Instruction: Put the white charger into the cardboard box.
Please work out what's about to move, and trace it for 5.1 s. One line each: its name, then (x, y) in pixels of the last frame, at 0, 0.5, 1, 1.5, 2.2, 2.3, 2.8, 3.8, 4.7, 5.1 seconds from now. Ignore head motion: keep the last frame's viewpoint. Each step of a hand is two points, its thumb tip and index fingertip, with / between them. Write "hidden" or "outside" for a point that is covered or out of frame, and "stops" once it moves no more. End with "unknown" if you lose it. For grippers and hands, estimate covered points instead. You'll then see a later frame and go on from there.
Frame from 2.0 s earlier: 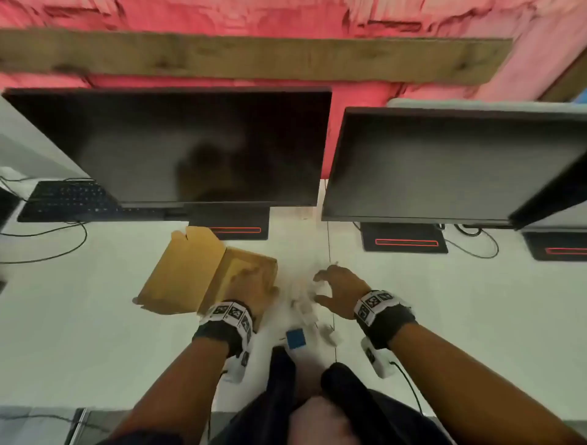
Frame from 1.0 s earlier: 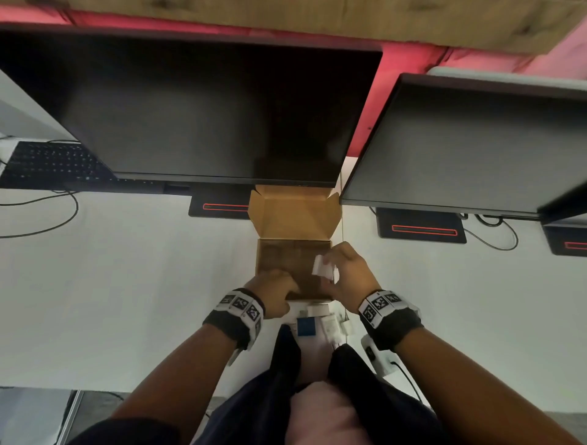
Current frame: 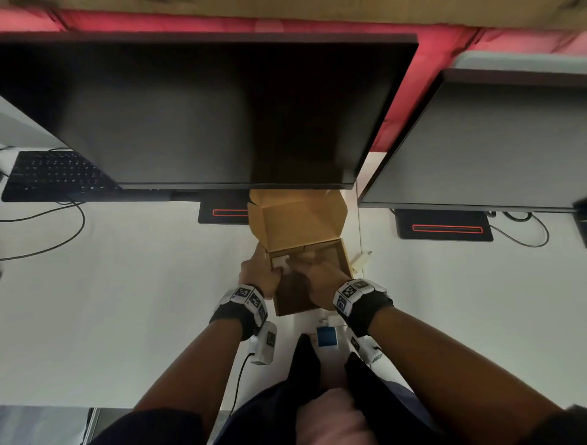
cardboard box: (305, 255) (295, 259) (288, 260) (287, 256) (278, 253) (278, 252) (277, 254) (275, 254) (276, 255) (280, 257)
white charger: (281, 263) (270, 270) (269, 270) (265, 269) (255, 267) stops
white charger: (360, 261) (359, 269) (299, 263) (282, 262) (274, 265) stops
white charger: (334, 196) (334, 196) (334, 196) (334, 196) (334, 196) hidden hidden (291, 266) (287, 260) (285, 263)
left hand: (280, 266)/(275, 245) (265, 276)/(265, 248) (264, 275)/(266, 250) (273, 270)/(262, 254) (266, 262)/(246, 253) (266, 262)/(246, 252) (266, 261)/(245, 253) (269, 265)/(248, 254) stops
right hand: (310, 282)/(287, 263) (367, 275)/(359, 261) (303, 274)/(300, 258) (295, 292)/(281, 271) (330, 233)/(331, 204) (325, 228)/(326, 194) (322, 220)/(326, 202) (285, 272)/(295, 265) (295, 267)/(292, 259) (323, 328)/(326, 317)

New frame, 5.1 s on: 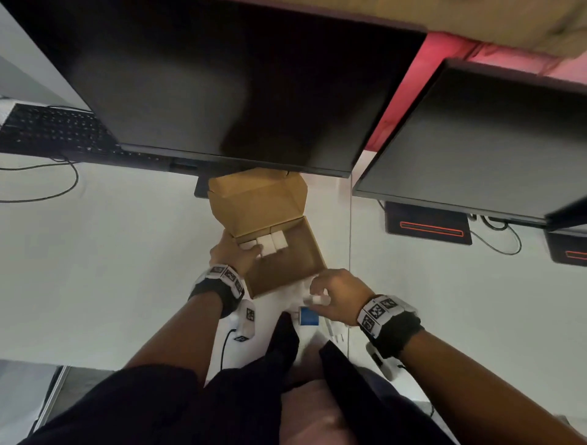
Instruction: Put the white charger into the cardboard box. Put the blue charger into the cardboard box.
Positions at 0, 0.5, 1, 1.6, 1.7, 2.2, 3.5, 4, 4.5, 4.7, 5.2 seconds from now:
blue charger: (308, 317) (308, 317) (308, 317) (308, 317) (308, 317) (308, 317) (308, 317) (308, 317) (308, 317) (307, 317) (283, 270)
white charger: (318, 299) (313, 297) (293, 243) stops
white charger: (335, 320) (335, 320) (335, 320) (335, 320) (335, 320) (334, 322) (263, 274) (255, 279) (258, 285) stops
left hand: (262, 245)/(242, 232) (260, 247)/(241, 234) (259, 247)/(239, 234) (260, 247)/(239, 235) (260, 246)/(239, 234) (258, 256)/(243, 242) (242, 255)/(242, 249) stops
right hand: (308, 305)/(312, 296) (320, 303)/(305, 289) (298, 251)/(289, 240) (312, 261)/(292, 250) (317, 259)/(297, 244) (334, 346)/(320, 302) (261, 282)/(261, 282) (257, 289)/(272, 303) (289, 295)/(293, 296) (308, 325)/(304, 312) (276, 282)/(281, 267)

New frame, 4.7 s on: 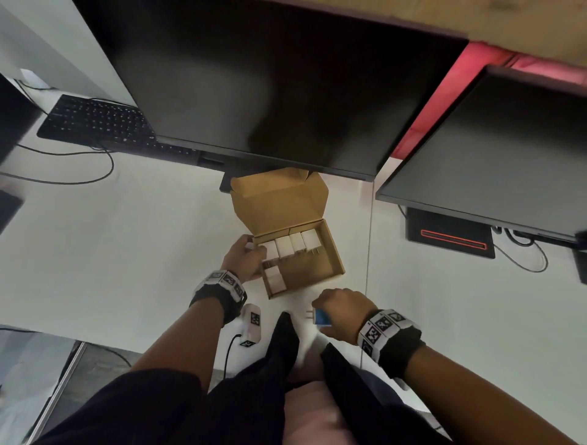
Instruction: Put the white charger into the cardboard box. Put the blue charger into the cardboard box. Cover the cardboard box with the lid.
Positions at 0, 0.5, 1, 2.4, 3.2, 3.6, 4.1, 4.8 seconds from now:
cardboard box: (290, 238) (288, 234) (289, 234) (287, 235) (290, 238) (290, 265) (290, 271) (304, 304)
blue charger: (322, 317) (302, 267) hidden (291, 292) stops
left hand: (263, 251)/(263, 245) (261, 249)/(261, 244) (262, 250)/(262, 244) (265, 254)/(263, 247) (241, 204)/(245, 210) (228, 222)/(245, 235) (210, 237)/(242, 247) (257, 283)/(259, 283)
right hand: (323, 324)/(319, 312) (296, 278)/(301, 264) (281, 268)/(295, 262) (303, 265)/(310, 259) (320, 230)/(331, 223) (324, 238)/(327, 250) (346, 215)/(324, 232) (344, 261)/(337, 279)

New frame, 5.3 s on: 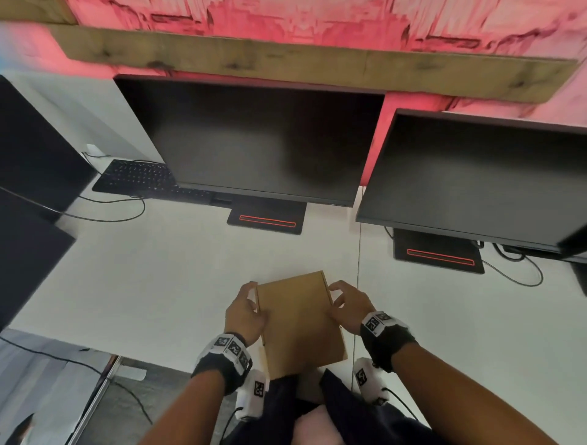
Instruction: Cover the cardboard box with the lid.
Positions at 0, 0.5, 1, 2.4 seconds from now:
cardboard box: (300, 323) (317, 300) (321, 296) (329, 252)
left hand: (263, 313)/(260, 286) (293, 273)/(284, 288) (296, 315)/(290, 289) (313, 279)/(311, 252)
right hand: (328, 308)/(328, 290) (338, 322)/(348, 320) (344, 318)/(355, 314) (353, 285)/(353, 263)

